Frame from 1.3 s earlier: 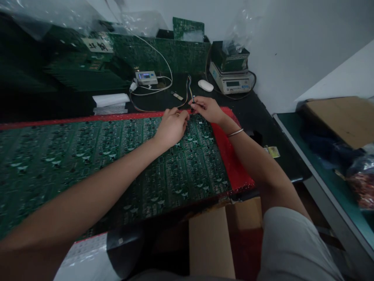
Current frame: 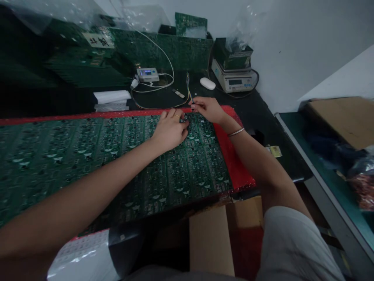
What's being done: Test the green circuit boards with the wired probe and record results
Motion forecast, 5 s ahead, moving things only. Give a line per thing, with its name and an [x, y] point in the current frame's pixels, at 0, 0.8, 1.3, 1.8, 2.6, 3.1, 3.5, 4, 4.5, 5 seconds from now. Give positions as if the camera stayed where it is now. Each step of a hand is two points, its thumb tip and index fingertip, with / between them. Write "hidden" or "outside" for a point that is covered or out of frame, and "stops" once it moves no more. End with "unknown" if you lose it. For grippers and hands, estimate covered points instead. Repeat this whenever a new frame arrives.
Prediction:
wired test probe: [192, 101] [191, 102] [191, 102] [191, 102] [176, 99] [176, 100] [179, 103] [179, 101] [178, 105] [177, 101]
small white sticker: hidden hidden hidden hidden hidden hidden hidden hidden [121, 167] [154, 125]
left hand: [185, 129]/[187, 127] [166, 118]/[167, 110] [168, 123]/[167, 117] [167, 122]/[171, 118] [175, 136]/[176, 126] [170, 135]/[173, 123] [89, 257]/[95, 250] [94, 258]/[100, 254] [108, 181]/[114, 180] [150, 125]/[151, 129]
right hand: [189, 105]/[188, 106] [189, 107]/[187, 107] [188, 107]/[187, 107] [189, 107]/[187, 107] [174, 104]/[172, 105] [175, 106]/[175, 105] [178, 106]/[176, 105] [178, 105]/[177, 104] [178, 102]/[176, 100] [175, 105]/[173, 104]

